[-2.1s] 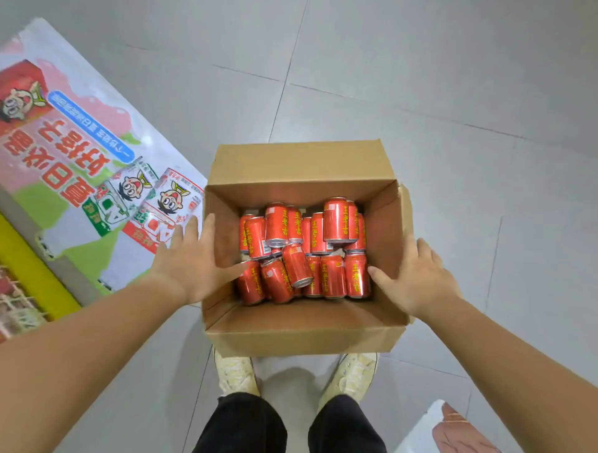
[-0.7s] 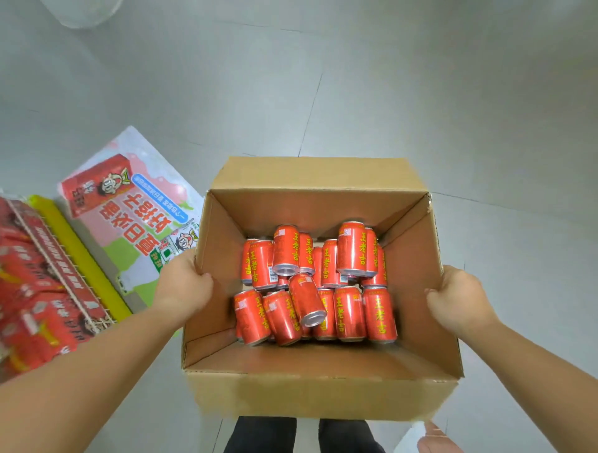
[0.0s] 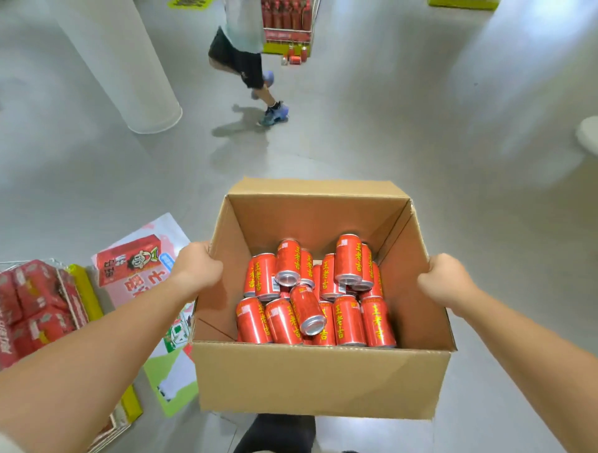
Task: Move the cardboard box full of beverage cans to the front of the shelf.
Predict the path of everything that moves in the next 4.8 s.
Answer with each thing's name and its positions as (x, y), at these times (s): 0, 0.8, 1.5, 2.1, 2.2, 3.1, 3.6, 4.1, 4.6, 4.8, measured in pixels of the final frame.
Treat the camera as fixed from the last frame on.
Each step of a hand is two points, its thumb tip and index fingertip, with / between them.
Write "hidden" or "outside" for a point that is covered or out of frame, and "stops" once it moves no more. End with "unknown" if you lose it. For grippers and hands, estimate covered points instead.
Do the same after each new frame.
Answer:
open cardboard box: (320, 297) (262, 146) (246, 54) (239, 8) (239, 4) (239, 11) (247, 37) (249, 56) stops
red beverage can: (288, 262) (234, 99) (224, 8) outside outside outside (238, 10) (241, 31) (241, 32) (240, 26)
red beverage can: (349, 259) (274, 97) (254, 10) outside outside outside (252, 14) (254, 34) stops
red beverage can: (266, 276) (218, 97) (212, 0) outside outside outside (232, 0) (236, 22) (235, 22) (234, 15)
red beverage can: (366, 265) (287, 105) (265, 20) outside outside outside (258, 21) (260, 41) stops
red beverage can: (306, 266) (247, 105) (234, 16) outside outside outside (242, 15) (245, 36) stops
red beverage can: (331, 276) (265, 112) (248, 25) outside outside outside (250, 25) (252, 46) stops
red beverage can: (349, 321) (277, 133) (254, 37) outside outside (243, 2) (251, 33) (253, 54) stops
red beverage can: (377, 322) (294, 130) (267, 36) outside outside (251, 2) (258, 34) (259, 54) stops
left hand: (212, 266)/(221, 265) (179, 100)/(186, 99) (184, 5)/(189, 6) outside outside outside (220, 9)/(221, 8) (225, 29)/(226, 29) (225, 30)/(225, 32) (230, 25)/(227, 23)
right hand: (431, 280)/(429, 282) (326, 98)/(323, 95) (289, 4)/(285, 5) outside outside outside (264, 14)/(263, 14) (264, 35)/(265, 35) (264, 36)/(265, 38) (262, 29)/(266, 31)

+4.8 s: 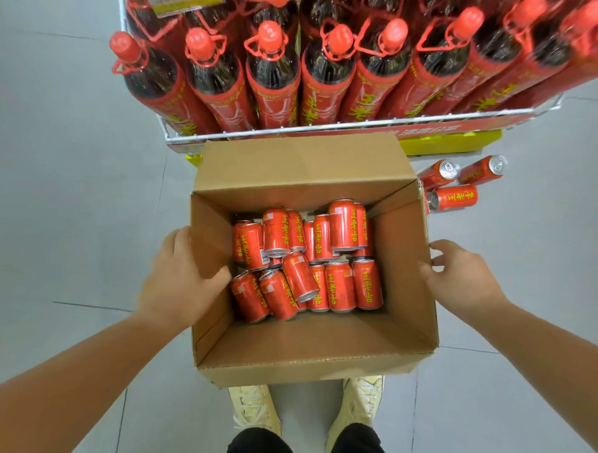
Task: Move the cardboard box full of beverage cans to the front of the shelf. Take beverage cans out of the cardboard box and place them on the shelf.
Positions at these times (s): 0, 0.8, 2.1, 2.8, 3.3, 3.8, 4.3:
left hand: (227, 266)/(197, 234) (286, 223)/(258, 215) (244, 90)/outside unknown
right hand: (419, 261)/(428, 244) (337, 224)/(352, 218) unknown

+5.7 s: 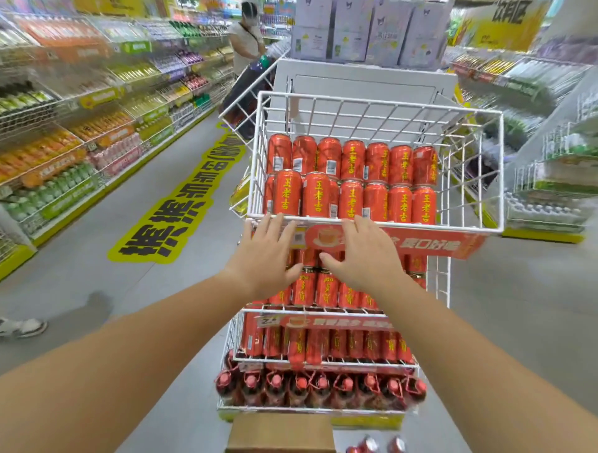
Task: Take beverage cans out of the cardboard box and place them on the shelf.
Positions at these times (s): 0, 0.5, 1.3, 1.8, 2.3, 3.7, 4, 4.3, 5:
red beverage can: outside outside outside outside outside (279, 425) (310, 371) (335, 287) (350, 180)
red beverage can: outside outside outside outside outside (340, 438) (384, 382) (428, 288) (416, 183)
left hand: (302, 262)/(288, 221) (269, 384)/(264, 340) outside outside outside (298, 437)/(274, 428) (329, 386)/(305, 378) (365, 305)/(334, 301) (375, 187)/(354, 190)
right hand: (320, 252)/(344, 226) (314, 384)/(335, 344) outside outside outside (325, 443)/(340, 422) (359, 385)/(376, 358) (400, 293)/(421, 268) (393, 191)/(415, 181)

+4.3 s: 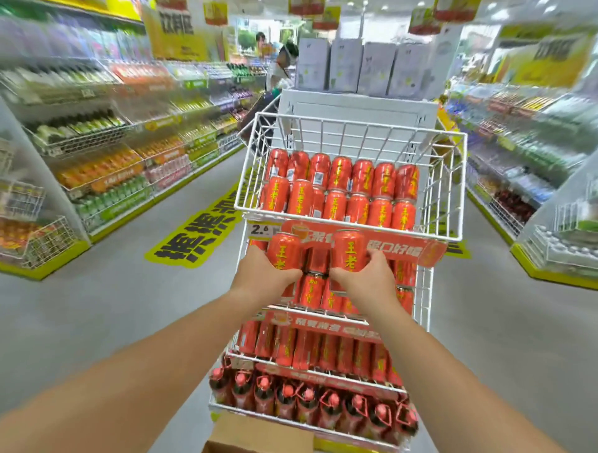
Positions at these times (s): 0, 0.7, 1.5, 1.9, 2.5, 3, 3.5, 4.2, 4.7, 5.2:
red beverage can: (284, 261) (319, 183) (328, 200) stops
red beverage can: (349, 261) (370, 188) (356, 203) (349, 204) stops
left hand: (301, 273)/(278, 269) (336, 188)/(320, 190) (338, 198)/(319, 193) (334, 208)/(317, 195) (338, 208)/(321, 199) (318, 215)/(300, 200) (278, 292)/(273, 251) (246, 451)/(235, 423) outside outside
right hand: (334, 269)/(358, 252) (354, 193)/(377, 188) (343, 209)/(359, 207) (339, 207)/(354, 201) (340, 206)/(356, 200) (338, 209)/(355, 194) (299, 279)/(321, 251) outside/(288, 425) outside outside

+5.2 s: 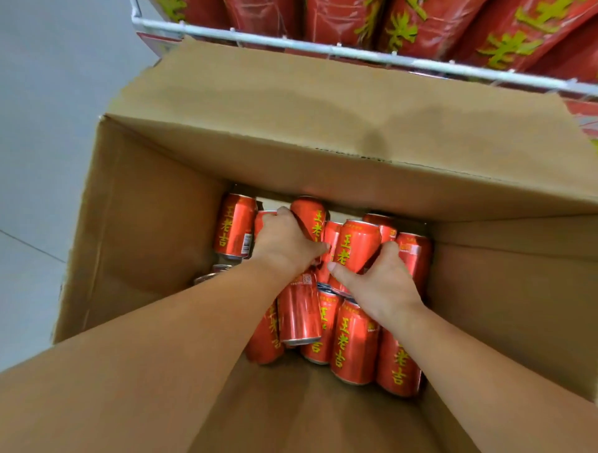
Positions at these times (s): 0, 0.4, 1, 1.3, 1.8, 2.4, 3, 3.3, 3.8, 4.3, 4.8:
red beverage can: (355, 254) (378, 257) hidden hidden hidden hidden hidden hidden hidden hidden hidden
right hand: (329, 263)/(370, 243) (352, 267)/(382, 240) unknown

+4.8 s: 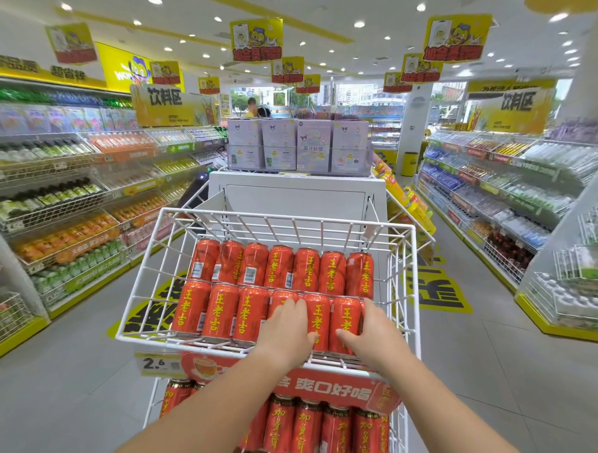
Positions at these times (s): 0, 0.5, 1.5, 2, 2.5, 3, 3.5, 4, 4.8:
left hand: (318, 329)/(305, 306) (290, 365)/(281, 308) outside outside outside outside outside outside outside
right hand: (334, 332)/(350, 309) (314, 356)/(343, 313) outside outside outside outside outside outside outside

